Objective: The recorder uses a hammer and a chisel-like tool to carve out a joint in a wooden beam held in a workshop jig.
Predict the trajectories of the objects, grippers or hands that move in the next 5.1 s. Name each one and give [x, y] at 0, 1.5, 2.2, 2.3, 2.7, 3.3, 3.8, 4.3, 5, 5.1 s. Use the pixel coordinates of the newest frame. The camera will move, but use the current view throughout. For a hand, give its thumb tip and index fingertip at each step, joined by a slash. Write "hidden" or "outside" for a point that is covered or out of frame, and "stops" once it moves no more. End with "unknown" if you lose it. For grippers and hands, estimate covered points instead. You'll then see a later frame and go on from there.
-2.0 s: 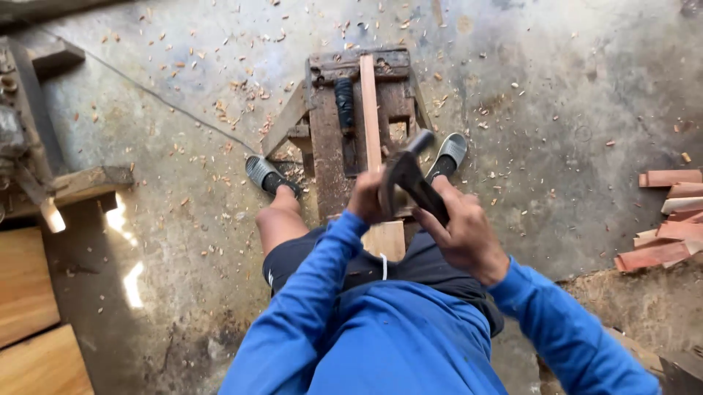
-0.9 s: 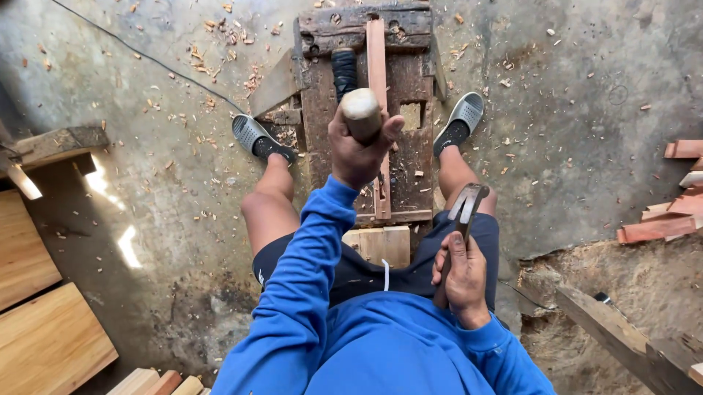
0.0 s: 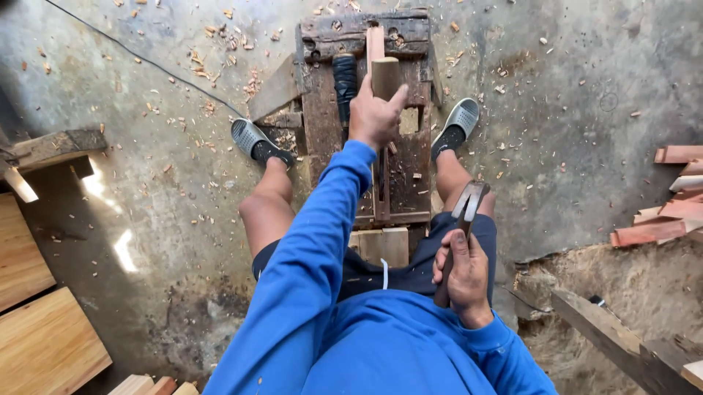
claw hammer: [460, 233] [459, 230] [585, 81] [556, 49] [541, 53] [505, 28] [421, 79] [456, 184] [395, 253] [396, 257]
chisel with pale wooden handle: [384, 93] [360, 95] [396, 102] [393, 98] [392, 99] [392, 96] [389, 94] [414, 154] [414, 213] [417, 253]
reddish wooden beam with mortise slots: [379, 126] [379, 126] [379, 126] [379, 126] [379, 126] [379, 126] [379, 126] [391, 120] [386, 195] [386, 195]
left hand: [406, 87]/[386, 77] [387, 85]/[374, 79] [421, 100]/[404, 78] [417, 97]/[402, 78] [411, 99]/[391, 75] [409, 98]/[391, 73] [410, 100]/[387, 74] [435, 163]/[421, 133] [439, 225]/[428, 194] [441, 252]/[431, 223]
right hand: [462, 232]/[445, 241] [460, 231]/[443, 240] [566, 70]/[544, 55] [468, 73]/[475, 62] [552, 31]/[535, 42] [498, 28]/[486, 40] [419, 98]/[433, 104] [445, 207]/[445, 214] [392, 268]/[410, 257] [392, 268]/[410, 259]

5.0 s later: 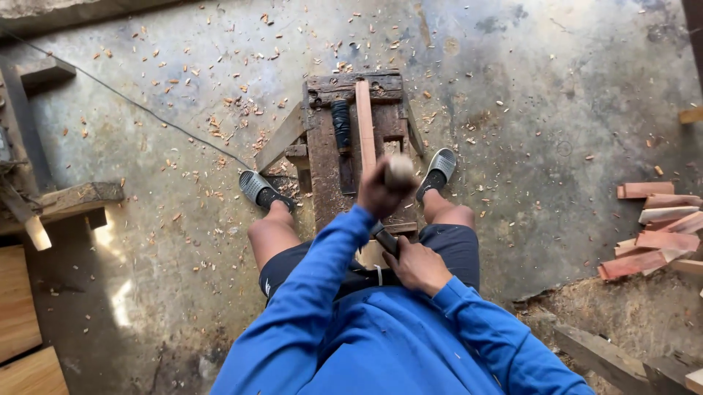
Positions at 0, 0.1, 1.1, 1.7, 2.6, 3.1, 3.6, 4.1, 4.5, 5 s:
claw hammer: [388, 241] [389, 244] [437, 236] [433, 208] [414, 201] [402, 214] [437, 231] [476, 253] [472, 256] [477, 246]
chisel with pale wooden handle: [395, 178] [401, 209] [378, 175] [377, 150] [408, 228] [391, 245] [413, 262] [452, 261] [449, 265] [454, 260]
reddish wooden beam with mortise slots: [368, 148] [368, 148] [368, 148] [368, 148] [380, 139] [382, 128] [438, 142] [373, 141] [366, 138] [366, 136]
left hand: [417, 185]/[404, 161] [420, 205]/[408, 179] [403, 171]/[391, 164] [401, 139]/[395, 137] [412, 202]/[415, 201] [401, 127]/[375, 106] [429, 128]/[420, 94] [372, 163]/[387, 162] [371, 161]/[379, 158] [372, 162]/[377, 156]
right hand: [386, 254]/[403, 247] [386, 253]/[402, 248] [431, 250]/[434, 252] [409, 216]/[420, 221] [415, 186]/[401, 200] [385, 222]/[379, 224] [411, 239]/[415, 231] [464, 244]/[456, 244] [459, 250]/[451, 248] [462, 245]/[454, 247]

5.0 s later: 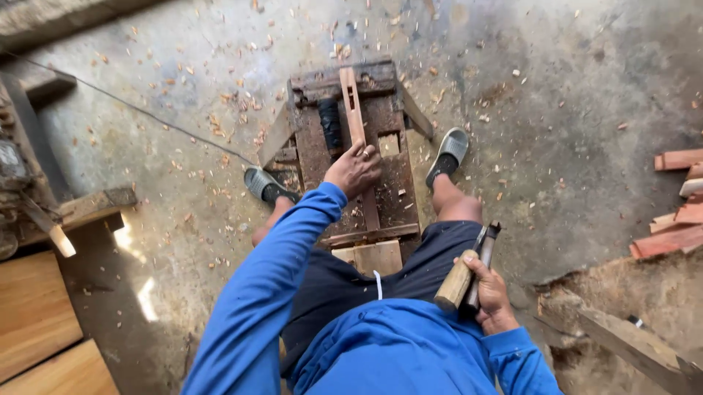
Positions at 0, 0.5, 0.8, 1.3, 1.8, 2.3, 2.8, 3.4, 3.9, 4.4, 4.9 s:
claw hammer: [483, 259] [469, 224] [468, 229] [458, 239] [417, 178] [440, 164] [449, 211] [422, 189] [421, 166] [463, 101] [446, 133]
chisel with pale wooden handle: [460, 275] [447, 243] [447, 248] [436, 263] [396, 197] [313, 114] [321, 73] [330, 76] [359, 118] [375, 96] [367, 133]
reddish wooden beam with mortise slots: [360, 151] [353, 129] [353, 141] [356, 142] [367, 158] stops
left hand: [368, 177]/[373, 170] [362, 114]/[344, 79] [358, 126]/[344, 95] [366, 136]/[352, 99] [387, 220]/[394, 184] [292, 89]/[293, 87] [323, 70]/[302, 53] [357, 63]/[340, 58] [387, 127]/[376, 112] [394, 102]/[385, 79] [385, 129]/[378, 123]
right hand: [468, 259]/[460, 260] [456, 223]/[450, 226] [454, 231]/[450, 232] [443, 227]/[440, 224] [400, 190]/[405, 188] [427, 161]/[427, 174] [437, 211]/[437, 226] [409, 191]/[410, 198] [405, 176]/[410, 180] [440, 128]/[445, 116] [425, 146]/[428, 146]

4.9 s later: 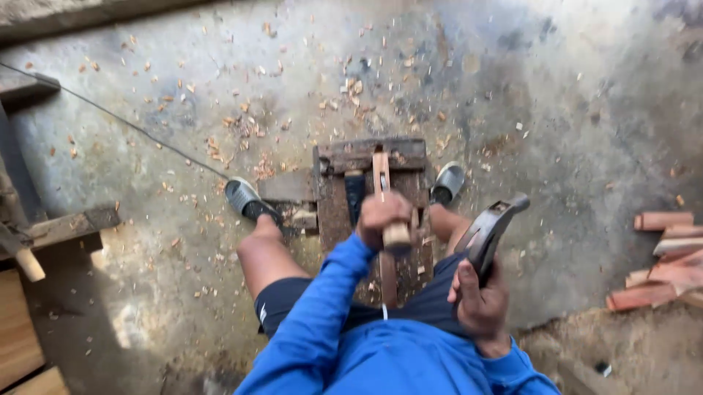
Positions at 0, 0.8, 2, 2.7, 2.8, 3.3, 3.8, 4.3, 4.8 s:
claw hammer: [484, 247] [395, 255] [472, 295] [459, 330] [464, 388] [417, 292] [404, 278] [395, 273] [399, 268]
chisel with pale wooden handle: [393, 224] [397, 147] [388, 259] [403, 239] [406, 238] [393, 244] [386, 235] [363, 113] [395, 244]
left hand: [413, 221]/[407, 216] [423, 141]/[409, 138] [411, 268]/[406, 259] [416, 249]/[418, 239] [417, 248]/[421, 237] [406, 251]/[408, 242] [402, 239]/[402, 232] [393, 124]/[383, 107] [409, 246]/[409, 242]
right hand: [461, 262]/[461, 251] [399, 278]/[413, 264] [456, 321]/[468, 312] [431, 312]/[449, 309] [433, 361]/[451, 349] [409, 312]/[423, 301] [411, 284]/[421, 276] [400, 290]/[414, 275] [407, 291]/[420, 273]

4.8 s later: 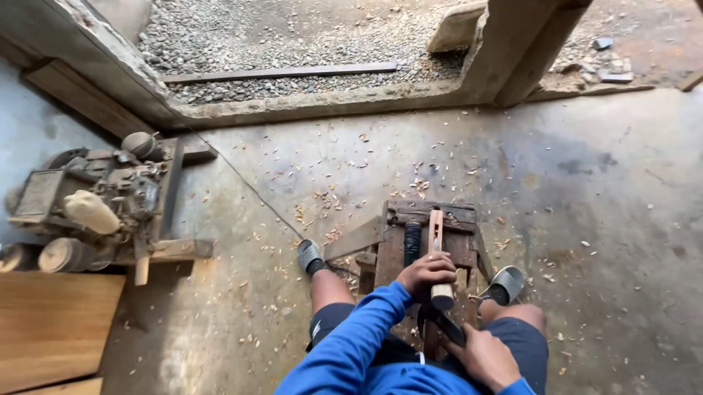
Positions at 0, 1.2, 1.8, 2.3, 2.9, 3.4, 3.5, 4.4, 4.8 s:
claw hammer: [444, 326] [440, 330] [449, 338] [442, 317] [434, 333] [433, 328] [432, 318] [460, 311] [573, 221]
chisel with pale wooden handle: [440, 282] [432, 278] [432, 278] [430, 273] [435, 276] [432, 193] [419, 176] [459, 191] [464, 192]
left hand: [453, 287]/[453, 280] [439, 276]/[442, 272] [443, 280]/[446, 272] [442, 272]/[444, 271] [444, 277]/[447, 266] [454, 200]/[450, 192] [447, 178]/[430, 171] [472, 198]/[466, 188] [476, 202]/[471, 188]
right hand: [449, 350]/[464, 338] [448, 342]/[461, 331] [449, 355]/[460, 341] [445, 331]/[467, 321] [434, 340]/[459, 343] [431, 331]/[456, 338] [432, 329]/[458, 337] [458, 322]/[474, 343] [565, 235]/[549, 251]

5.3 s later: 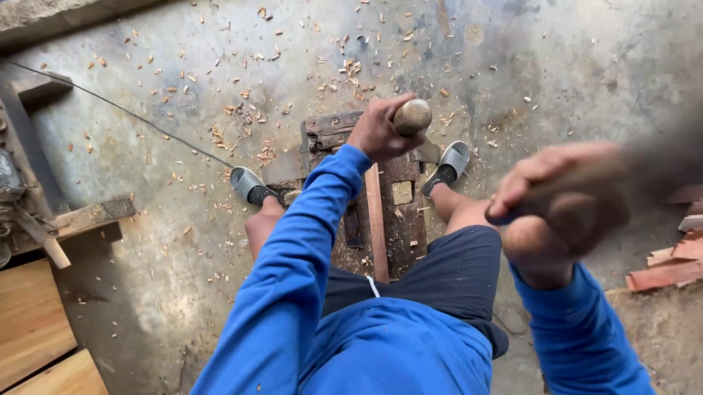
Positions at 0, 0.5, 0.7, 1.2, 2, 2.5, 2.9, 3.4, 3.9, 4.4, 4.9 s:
claw hammer: [615, 181] [459, 194] [414, 227] [405, 214] [410, 223] [486, 185] [441, 175] [402, 212] [401, 213] [403, 207] [404, 218]
chisel with pale wooden handle: [406, 121] [394, 162] [396, 176] [375, 96] [363, 87] [382, 130] [380, 159] [360, 96] [346, 79] [376, 84] [372, 104]
left hand: [424, 137]/[418, 112] [424, 171]/[409, 151] [426, 182]/[413, 166] [403, 88]/[392, 86] [392, 78]/[380, 82] [405, 122]/[393, 113] [403, 158]/[394, 147] [383, 85]/[379, 88] [365, 67]/[359, 75] [402, 77]/[389, 72] [379, 53]/[376, 72]
right hand: [519, 167]/[521, 151] [445, 213]/[441, 219] [393, 238]/[411, 244] [387, 237]/[417, 227] [391, 244]/[416, 243] [463, 218]/[447, 209] [419, 195]/[428, 198] [378, 233]/[413, 225] [378, 230]/[412, 224] [380, 224]/[410, 220] [381, 236]/[408, 230]

